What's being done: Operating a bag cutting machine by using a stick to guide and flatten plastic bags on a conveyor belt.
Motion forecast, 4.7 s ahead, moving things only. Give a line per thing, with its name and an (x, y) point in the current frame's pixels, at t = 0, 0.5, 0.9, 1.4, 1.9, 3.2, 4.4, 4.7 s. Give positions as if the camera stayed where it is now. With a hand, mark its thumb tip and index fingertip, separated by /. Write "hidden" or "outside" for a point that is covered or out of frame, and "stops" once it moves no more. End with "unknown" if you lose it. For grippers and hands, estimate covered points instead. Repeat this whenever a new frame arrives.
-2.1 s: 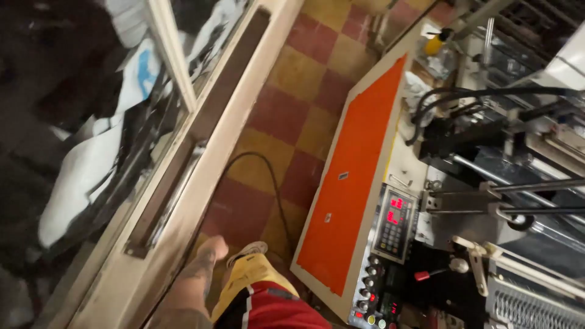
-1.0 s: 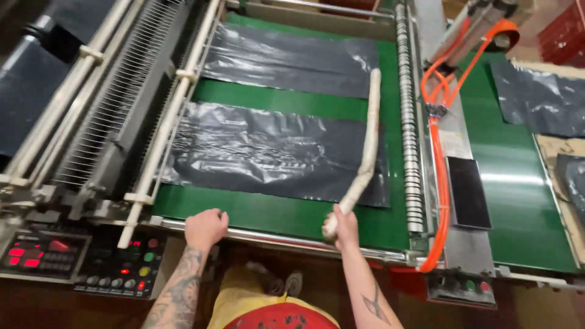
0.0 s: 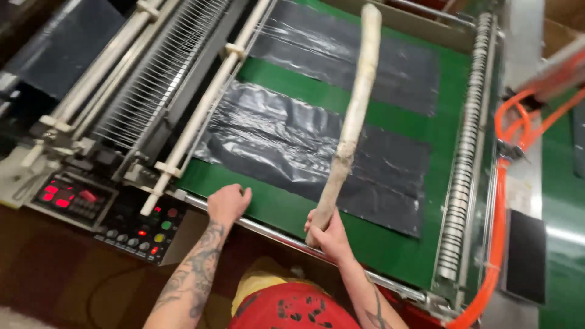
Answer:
bent white wrapped stick: (350, 135) (264, 96) (338, 108) (414, 174) (292, 130) (378, 152) (369, 137) (401, 155)
left hand: (250, 189)/(241, 197) (247, 185)/(239, 196) (247, 185)/(239, 196) (247, 183)/(240, 201) (245, 184)/(237, 201) (253, 197)/(242, 185) (249, 189)/(242, 191) (250, 190)/(244, 193)
right hand: (313, 227)/(319, 208) (281, 198)/(285, 189) (307, 189)/(316, 182) (374, 225)/(371, 225) (298, 228)/(298, 207) (347, 228)/(365, 209) (342, 216)/(363, 201) (361, 231)/(383, 216)

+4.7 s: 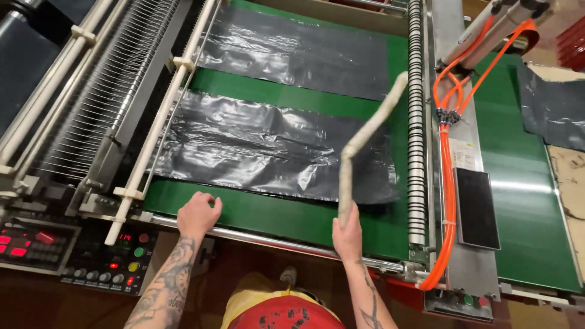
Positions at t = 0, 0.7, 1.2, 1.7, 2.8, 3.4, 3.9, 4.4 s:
bent white wrapped stick: (357, 141) (218, 127) (283, 112) (352, 138) (243, 91) (320, 124) (225, 167) (195, 125)
left hand: (219, 202)/(214, 206) (210, 207)/(211, 209) (207, 205)/(208, 209) (214, 210)/(216, 212) (247, 107)/(241, 97) (319, 129)/(320, 133) (229, 189)/(224, 188) (209, 145)/(200, 141)
right hand: (334, 220)/(352, 202) (263, 219)/(266, 188) (289, 203)/(303, 180) (335, 220)/(353, 202) (313, 231)/(324, 223) (426, 248)/(446, 243) (456, 246)/(490, 228) (451, 240)/(486, 218)

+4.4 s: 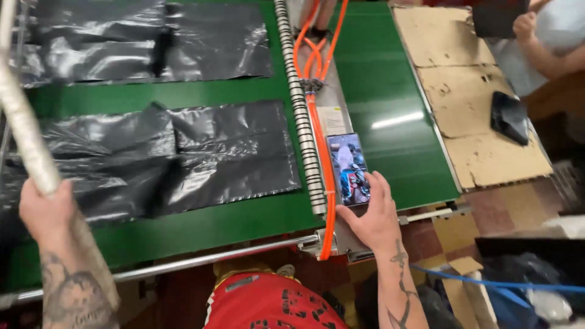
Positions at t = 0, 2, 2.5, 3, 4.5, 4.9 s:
bent white wrapped stick: (38, 164) hidden hidden (25, 148) (156, 160) (79, 239)
right hand: (339, 205)/(366, 174) (335, 234)/(333, 251) (331, 232)/(334, 249) (317, 229)/(331, 256) (325, 230)/(337, 261) (326, 228)/(343, 261)

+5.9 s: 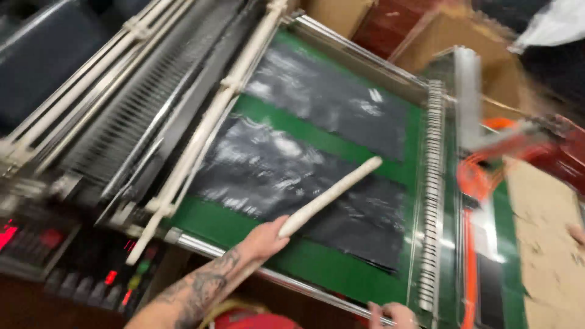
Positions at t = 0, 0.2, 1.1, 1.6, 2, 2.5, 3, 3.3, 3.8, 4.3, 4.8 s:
bent white wrapped stick: (288, 227) (273, 231) (257, 227) (259, 233) (264, 223) (273, 188) (297, 152) (371, 203) (386, 214) (365, 209) (295, 175)
left hand: (287, 240)/(291, 219) (272, 243)/(272, 216) (259, 251)/(243, 231) (257, 252)/(249, 230) (265, 238)/(254, 214) (281, 221)/(273, 192) (248, 208)/(239, 196) (238, 227)/(232, 221) (242, 236)/(233, 222) (241, 242)/(237, 227) (239, 232)/(235, 223)
right hand: (354, 296)/(369, 296) (326, 291)/(339, 280) (313, 299)/(325, 296) (301, 291)/(313, 284) (305, 308)/(308, 299) (298, 296)/(302, 285) (295, 244)/(301, 242) (339, 260)/(342, 263) (347, 273)/(351, 274) (329, 288)/(333, 275) (303, 276)/(311, 253)

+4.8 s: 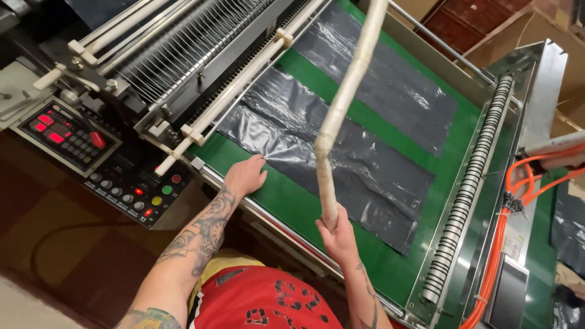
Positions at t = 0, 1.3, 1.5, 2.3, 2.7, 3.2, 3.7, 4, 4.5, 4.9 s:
bent white wrapped stick: (332, 123) (394, 174) (374, 151) (374, 141) (404, 179) (337, 136) (313, 116) (375, 147) (405, 179) (343, 140)
left hand: (265, 173)/(263, 165) (259, 175)/(262, 172) (258, 169)/(263, 164) (254, 166)/(259, 162) (258, 175)/(266, 160) (259, 170)/(262, 158) (256, 166)/(259, 157) (258, 166)/(260, 158) (268, 179)/(266, 162) (264, 169)/(266, 162)
right hand: (317, 222)/(329, 204) (353, 241)/(369, 231) (341, 234)/(355, 220) (336, 213)/(348, 207) (354, 238)/(370, 231) (325, 231)/(337, 215) (314, 214)/(321, 199) (341, 221)/(352, 213) (355, 238)/(366, 229) (327, 232)/(337, 215)

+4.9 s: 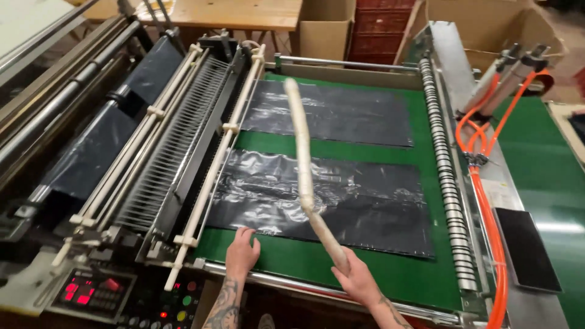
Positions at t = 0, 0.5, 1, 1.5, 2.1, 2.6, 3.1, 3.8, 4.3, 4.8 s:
bent white wrapped stick: (305, 183) (279, 179) (386, 193) (340, 188) (280, 174) (388, 192) (334, 187) (266, 157) (373, 188) (341, 189)
left hand: (256, 240)/(255, 233) (250, 240)/(251, 234) (251, 241)/(252, 237) (251, 241)/(253, 237) (250, 241)/(252, 238) (252, 241)/(253, 239) (260, 246)/(255, 236) (259, 244)/(260, 235) (253, 251)/(250, 245) (255, 246)/(251, 247)
right hand: (333, 270)/(336, 249) (311, 262)/(313, 250) (369, 257)/(375, 255) (348, 264)/(355, 247) (307, 258)/(312, 241) (362, 257)/(370, 256) (339, 268)/(347, 251) (278, 239)/(285, 229) (354, 261)/(371, 250) (346, 268)/(355, 250)

